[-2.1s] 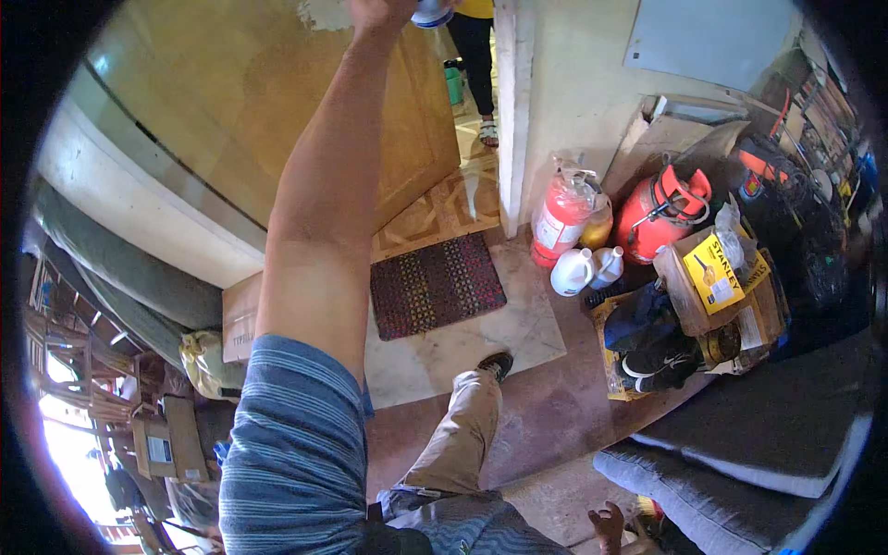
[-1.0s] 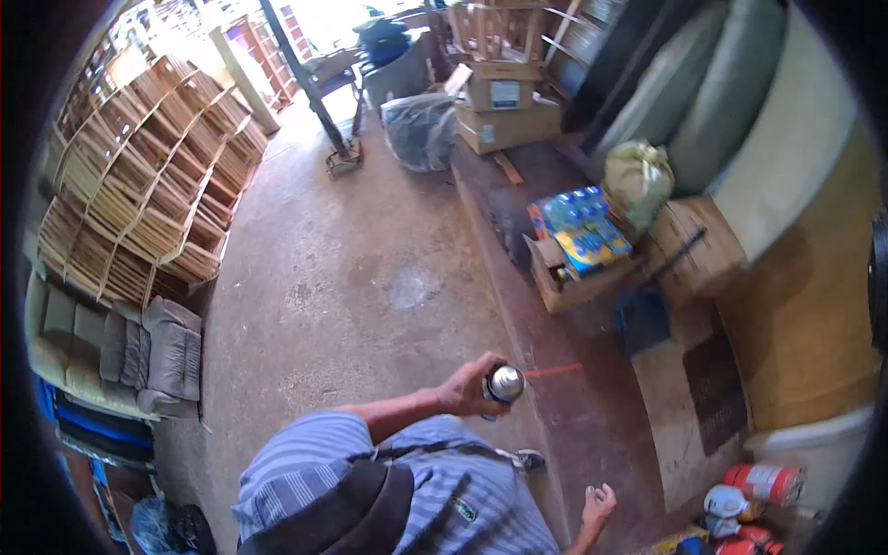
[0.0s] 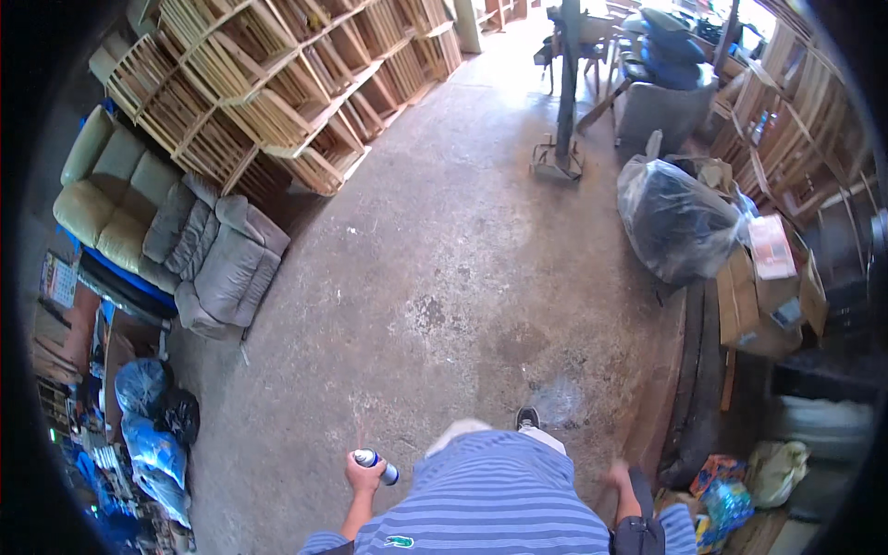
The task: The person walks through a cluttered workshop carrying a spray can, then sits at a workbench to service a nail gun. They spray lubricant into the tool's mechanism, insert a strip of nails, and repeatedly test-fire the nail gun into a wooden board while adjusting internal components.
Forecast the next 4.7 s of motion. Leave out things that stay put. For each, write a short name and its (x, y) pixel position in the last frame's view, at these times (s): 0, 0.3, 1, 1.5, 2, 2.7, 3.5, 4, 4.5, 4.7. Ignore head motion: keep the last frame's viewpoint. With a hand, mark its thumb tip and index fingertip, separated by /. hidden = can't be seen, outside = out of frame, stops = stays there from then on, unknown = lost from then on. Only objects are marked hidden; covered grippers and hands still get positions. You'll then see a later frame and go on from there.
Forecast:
blue spray can with red straw: (376, 466) (385, 434) (383, 163) (399, 142) (434, 51) (463, 38) (497, 19) outside (532, 2) (533, 4)
left hand: (384, 462)/(361, 453) (395, 434)/(373, 433) (388, 162)/(371, 159) (408, 141)/(394, 141) (438, 52)/(427, 49) (468, 38)/(460, 38) (501, 20)/(493, 19) outside (534, 2)/(528, 2) (536, 4)/(530, 4)
right hand: (595, 472)/(609, 465) (605, 228)/(611, 220) (548, 273)/(558, 278) (533, 61)/(541, 58) (521, 115)/(529, 123) (550, 34)/(557, 38) (574, 6)/(578, 8) (566, 25)/(569, 27) (592, 4)/(595, 5) outside

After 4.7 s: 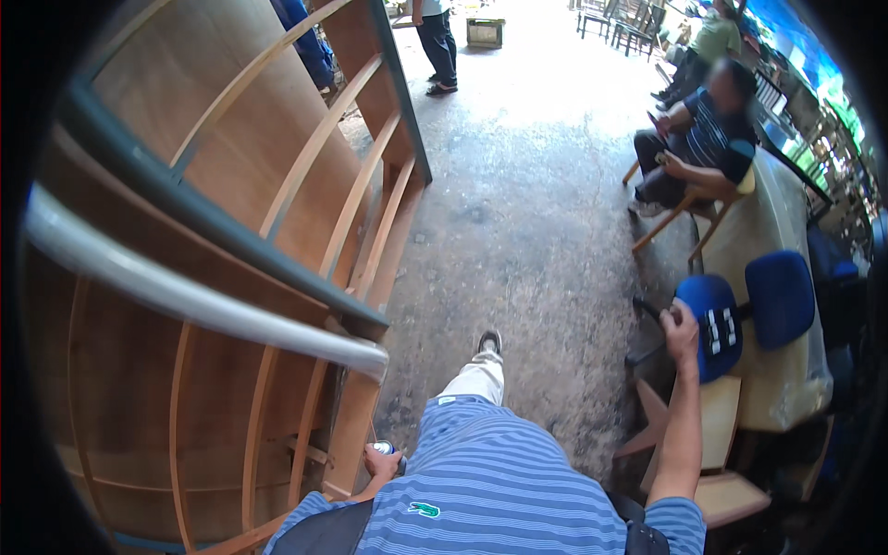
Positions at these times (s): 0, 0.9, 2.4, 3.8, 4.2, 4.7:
blue spray can with red straw: (384, 452) (439, 186) (348, 116) (186, 233) (173, 255) (140, 301)
left hand: (397, 453)/(374, 446) (451, 185)/(428, 182) (352, 111)/(343, 119) (190, 225)/(186, 236) (173, 251)/(172, 263) (140, 296)/(140, 306)
right hand: (663, 316)/(672, 306) (602, 96)/(607, 99) (390, 68)/(390, 70) (241, 150)/(246, 146) (161, 215)/(162, 214) (163, 231)/(165, 229)

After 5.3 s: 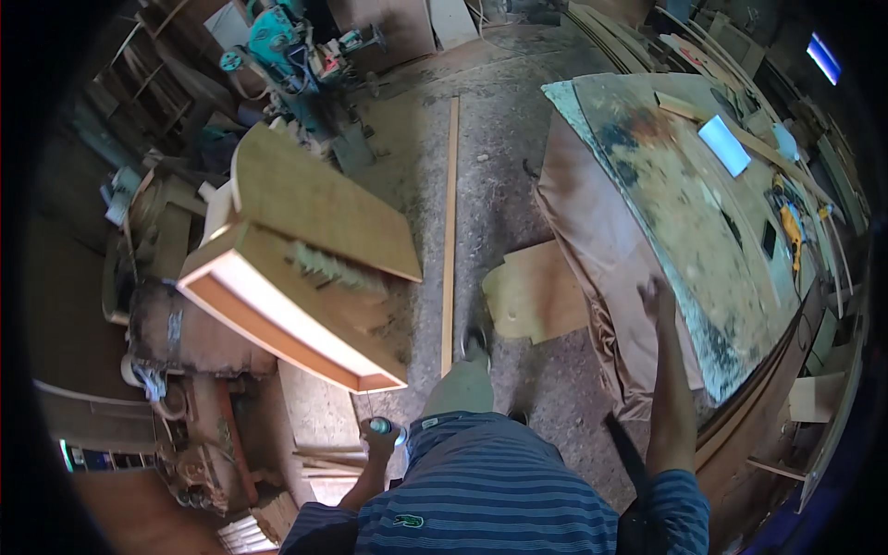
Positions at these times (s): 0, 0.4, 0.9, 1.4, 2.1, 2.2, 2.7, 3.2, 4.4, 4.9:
blue spray can with red straw: (387, 430) (392, 278) (395, 138) (429, 103) (507, 13) (513, 10) outside outside outside outside
left hand: (397, 431)/(369, 419) (400, 276)/(381, 270) (401, 137)/(380, 133) (427, 100)/(414, 98) (511, 13)/(503, 11) (516, 10)/(508, 7) outside outside outside outside
right hand: (633, 292)/(647, 281) (557, 207)/(565, 198) (543, 74)/(548, 72) (572, 50)/(579, 49) (583, 82)/(592, 90) (605, 54)/(612, 60) (621, 30)/(624, 32) (629, 39)/(633, 44) (613, 6)/(617, 9) outside

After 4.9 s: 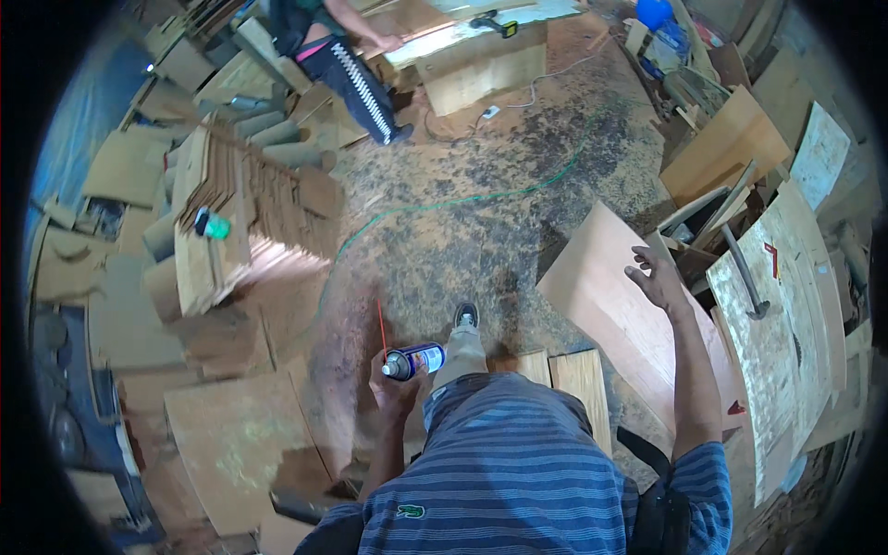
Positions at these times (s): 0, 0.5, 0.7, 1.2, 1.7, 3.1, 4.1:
blue spray can with red straw: (415, 362) (458, 159) (483, 130) (558, 63) (601, 22) outside outside
left hand: (423, 369)/(395, 353) (453, 172)/(441, 148) (486, 138)/(475, 119) (562, 68)/(553, 55) (605, 27)/(599, 17) outside outside
right hand: (629, 275)/(638, 255) (557, 393)/(569, 395) (565, 333)/(569, 337) (636, 68)/(638, 72) (658, 170)/(665, 181) (642, 49)/(647, 56) outside

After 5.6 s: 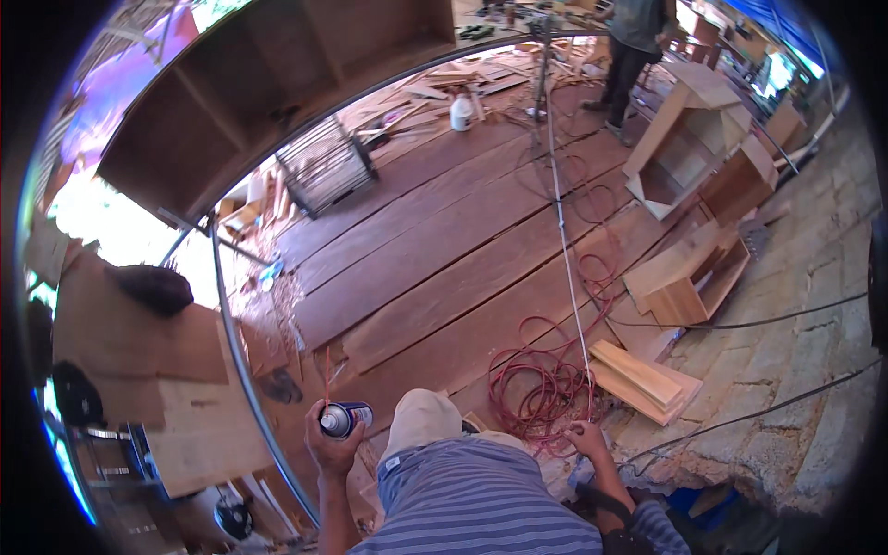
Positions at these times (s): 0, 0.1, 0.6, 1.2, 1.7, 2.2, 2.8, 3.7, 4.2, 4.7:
blue spray can with red straw: (346, 418) (353, 384) (410, 185) (434, 93) (475, 42) (473, 3) (449, 9) (456, 12) stops
left hand: (360, 424)/(323, 402) (367, 392)/(335, 366) (422, 199)/(403, 175) (438, 106)/(419, 90) (477, 53)/(462, 41) (478, 9)/(462, 2) (452, 13)/(438, 10) (448, 5)/(433, 1) unknown
right hand: (564, 436)/(571, 426) (568, 430)/(579, 423) (553, 404)/(556, 409) (598, 185)/(603, 187) (576, 145)/(582, 147) (563, 138)/(569, 144) (542, 59)/(542, 63) unknown

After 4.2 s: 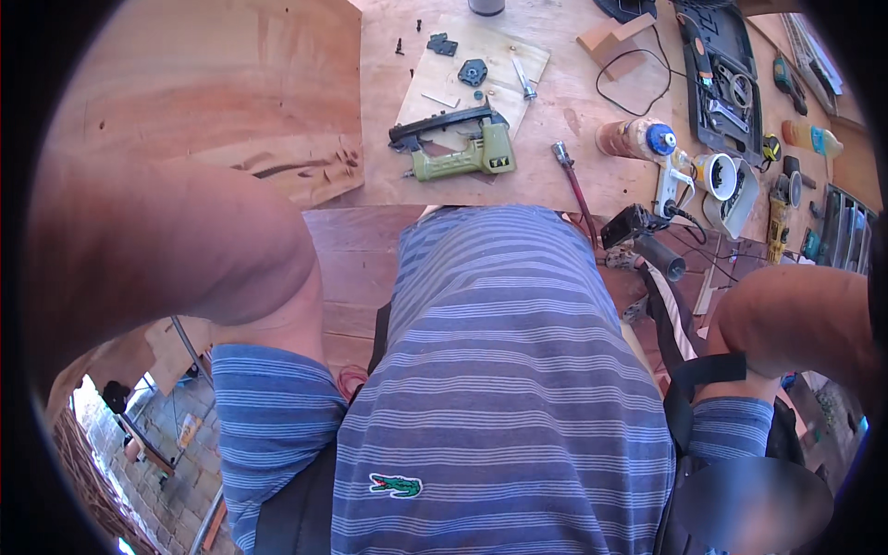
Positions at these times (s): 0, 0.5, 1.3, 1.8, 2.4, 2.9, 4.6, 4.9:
green and black nail gun: (457, 144) (457, 144) (457, 144) (457, 144) (457, 143) (462, 148) (494, 127) (500, 132)

